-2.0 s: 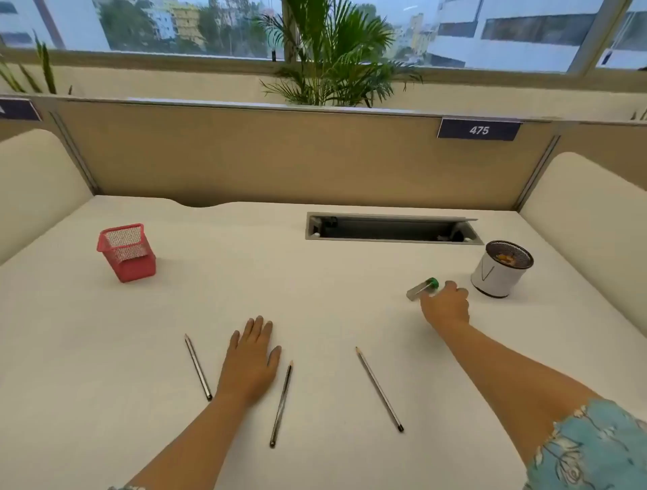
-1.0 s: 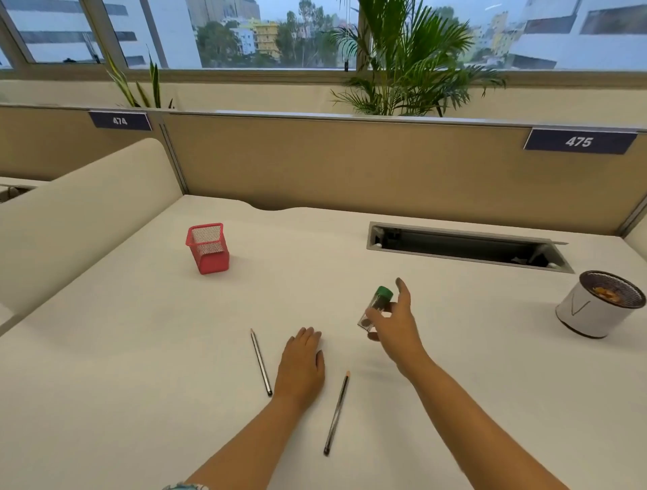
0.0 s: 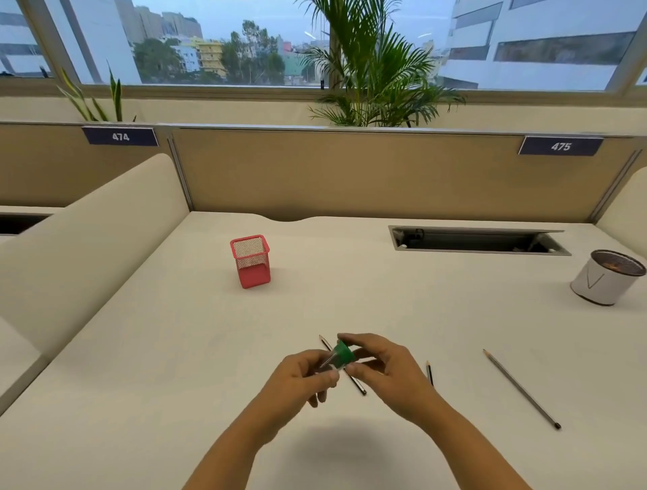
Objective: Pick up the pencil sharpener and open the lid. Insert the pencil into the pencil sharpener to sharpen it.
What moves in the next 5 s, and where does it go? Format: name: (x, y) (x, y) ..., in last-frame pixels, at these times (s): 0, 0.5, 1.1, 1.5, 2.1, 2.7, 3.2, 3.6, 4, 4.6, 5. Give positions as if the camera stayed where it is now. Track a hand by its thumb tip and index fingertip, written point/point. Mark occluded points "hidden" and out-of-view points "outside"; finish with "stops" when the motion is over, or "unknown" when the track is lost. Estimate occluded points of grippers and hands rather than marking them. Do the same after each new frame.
clear pencil sharpener with green lid: (337, 358) (324, 347) (327, 335) (310, 333) (304, 327) (306, 337) (304, 308) (300, 297) (306, 292) (342, 289) (348, 287)
black and silver pencil: (349, 374) (349, 374) (349, 374) (349, 374) (351, 315) (344, 337) (335, 337) (338, 328) (344, 320) (372, 325) (391, 312)
left hand: (338, 371)/(347, 364) (333, 352)/(333, 340) (334, 342)/(333, 325) (318, 339)/(318, 323) (311, 334)/(316, 316) (308, 335)/(318, 313) (296, 296)/(303, 292) (296, 286)/(302, 283) (303, 280)/(302, 282) (339, 280)/(346, 277) (346, 279)/(350, 279)
right hand: (345, 363)/(336, 336) (327, 347)/(326, 333) (324, 340)/(336, 340) (344, 344)/(352, 326) (361, 322)/(355, 322) (349, 334)/(349, 334) (342, 339)/(337, 360) (333, 328)/(341, 332) (343, 338)/(349, 338) (375, 327)/(374, 341) (394, 321)/(393, 326)

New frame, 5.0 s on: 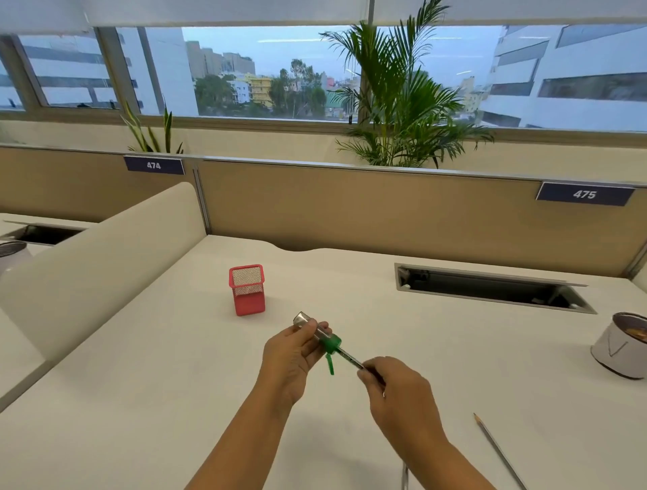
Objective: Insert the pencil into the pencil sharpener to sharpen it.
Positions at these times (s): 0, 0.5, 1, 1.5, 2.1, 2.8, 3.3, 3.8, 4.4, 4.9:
clear pencil sharpener with green lid: (317, 331) (328, 337) (328, 335) (321, 332) (322, 330) (334, 324) (323, 328) (335, 324) (329, 323) (324, 328)
black and silver pencil: (357, 364) (363, 379) (369, 366) (365, 367) (361, 369) (374, 360) (365, 364) (371, 371) (373, 350) (370, 357)
left hand: (317, 323)/(323, 323) (326, 328)/(332, 324) (325, 327)/(330, 323) (316, 324)/(322, 316) (320, 323)/(326, 311) (339, 322)/(342, 319) (327, 325)/(331, 322) (339, 322)/(343, 319) (334, 319)/(337, 316) (328, 324)/(330, 321)
right hand: (361, 374)/(361, 379) (365, 377)/(352, 398) (372, 372)/(368, 394) (364, 373)/(366, 376) (357, 371)/(360, 382) (369, 369)/(367, 378) (358, 363)/(364, 369) (368, 365)/(366, 380) (373, 345)/(370, 359) (364, 363)/(367, 361)

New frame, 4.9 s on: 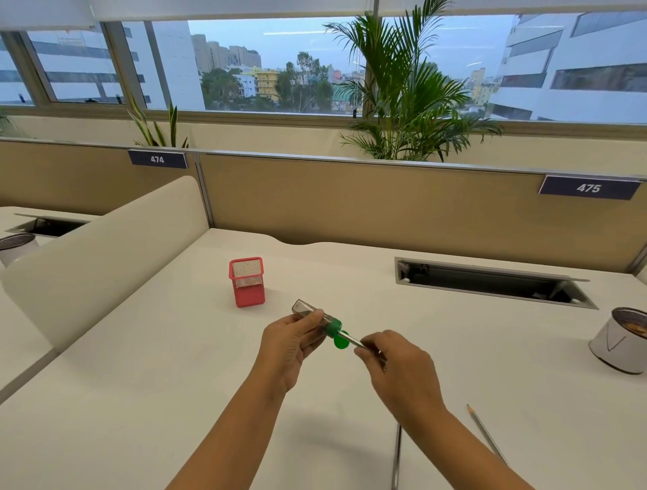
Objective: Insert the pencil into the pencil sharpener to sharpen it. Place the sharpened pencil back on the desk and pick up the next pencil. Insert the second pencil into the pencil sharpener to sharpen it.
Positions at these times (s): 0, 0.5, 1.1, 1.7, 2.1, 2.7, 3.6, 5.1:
clear pencil sharpener with green lid: (317, 317) (316, 319) (302, 323) (292, 363) (294, 364) (317, 360) (318, 350) (320, 334)
black and silver pencil: (359, 345) (357, 352) (373, 348) (366, 392) (367, 405) stops
black and silver pencil: (397, 454) (397, 454) (397, 454) (397, 454) (397, 454) (400, 373) (371, 378) (370, 359)
left hand: (321, 313)/(323, 311) (318, 314)/(325, 313) (303, 320)/(307, 321) (297, 360)/(298, 362) (299, 361)/(299, 363) (321, 358)/(321, 360) (324, 345)/(324, 349) (326, 329)/(329, 331)
right hand: (355, 351)/(359, 350) (363, 348)/(351, 370) (379, 351)/(369, 365) (366, 392)/(368, 388) (394, 390)/(406, 398) (393, 367)/(391, 372) (368, 368)/(363, 361) (372, 361)/(371, 368)

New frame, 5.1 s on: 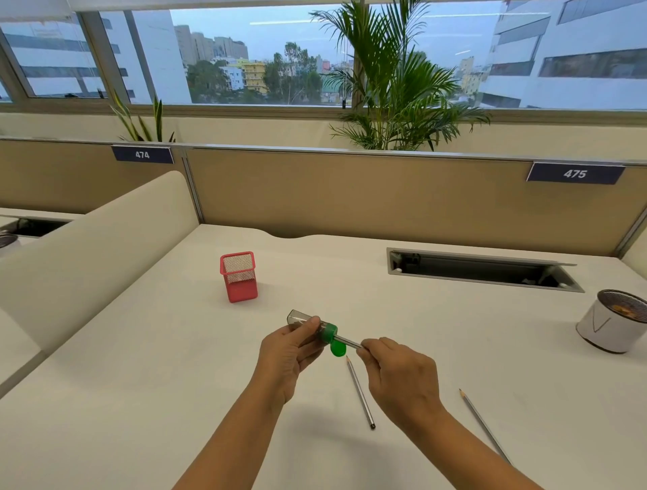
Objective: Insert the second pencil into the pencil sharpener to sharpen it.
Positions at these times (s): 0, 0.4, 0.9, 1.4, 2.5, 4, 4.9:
black and silver pencil: (357, 346) (353, 366) (356, 345) (348, 345) (362, 360) (368, 348) (361, 363)
right hand: (365, 349)/(364, 357) (354, 358)/(345, 381) (366, 347)/(364, 358) (351, 341)/(352, 352) (362, 360)/(366, 375) (368, 345)/(362, 345) (358, 355)/(349, 375)

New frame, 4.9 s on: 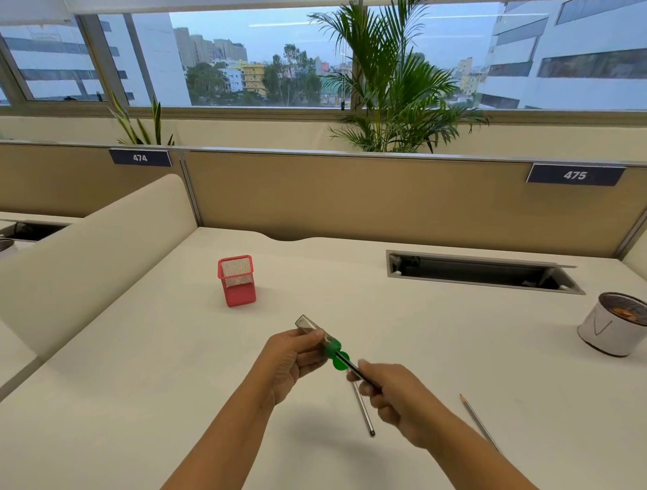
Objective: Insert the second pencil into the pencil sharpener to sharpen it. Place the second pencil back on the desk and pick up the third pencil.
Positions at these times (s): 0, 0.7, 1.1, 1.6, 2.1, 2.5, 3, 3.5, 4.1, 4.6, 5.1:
clear pencil sharpener with green lid: (318, 335) (317, 338) (322, 336) (304, 330) (310, 335) (303, 347) (305, 359) (307, 364) (308, 366) (311, 367) (316, 370)
black and silver pencil: (360, 374) (349, 363) (351, 358) (366, 358) (369, 351) (393, 364) (404, 381) (404, 389) (403, 390) (408, 400) (408, 400)
black and silver pencil: (482, 427) (482, 427) (482, 427) (482, 427) (482, 427) (482, 427) (482, 427) (482, 427) (482, 427) (480, 415) (478, 405)
left hand: (324, 335)/(330, 336) (322, 335)/(326, 338) (327, 333)/(332, 334) (308, 326)/(312, 327) (313, 331)/(316, 334) (309, 344)/(310, 347) (311, 356)/(312, 360) (313, 362)/(314, 365) (313, 364)/(315, 365) (317, 366)/(318, 368) (322, 369)/(323, 371)
right hand: (357, 362)/(348, 383) (353, 354)/(351, 374) (356, 355)/(350, 375) (366, 353)/(357, 374) (369, 350)/(361, 360) (393, 366)/(384, 370) (412, 388)/(402, 385) (412, 390)/(405, 388) (410, 386)/(403, 390) (450, 387)/(457, 377) (474, 403)/(479, 422)

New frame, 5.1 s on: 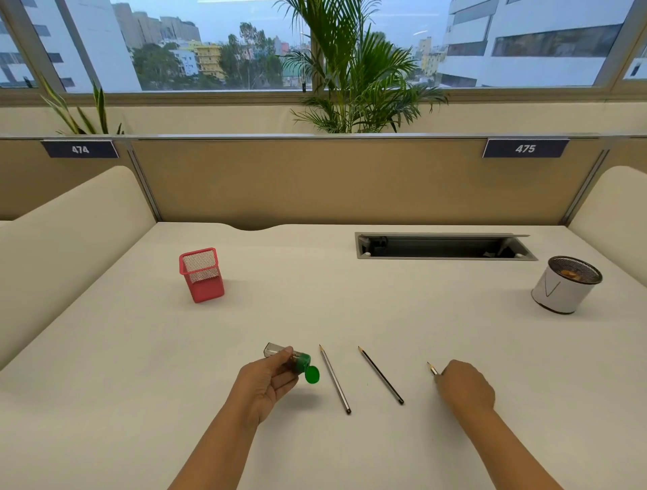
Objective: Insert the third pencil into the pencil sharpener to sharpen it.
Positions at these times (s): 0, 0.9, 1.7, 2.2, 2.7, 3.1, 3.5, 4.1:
clear pencil sharpener with green lid: (287, 357) (281, 342) (261, 333) (268, 329) (270, 328) (269, 326) (266, 324) (258, 331)
black and silver pencil: (436, 373) (287, 361) (246, 370) (240, 384) (245, 382) (256, 353) (244, 364) (260, 348)
left hand: (293, 355)/(295, 357) (287, 337)/(289, 340) (268, 329)/(271, 332) (273, 328)/(278, 329) (276, 328)/(281, 328) (276, 321)/(278, 326) (269, 322)/(274, 323) (263, 325)/(265, 330)
right hand: (441, 370)/(447, 386) (324, 342)/(321, 341) (300, 344)/(306, 329) (305, 353)/(297, 372) (311, 354)/(305, 369) (307, 359)/(317, 361) (311, 346)/(309, 368) (332, 345)/(327, 357)

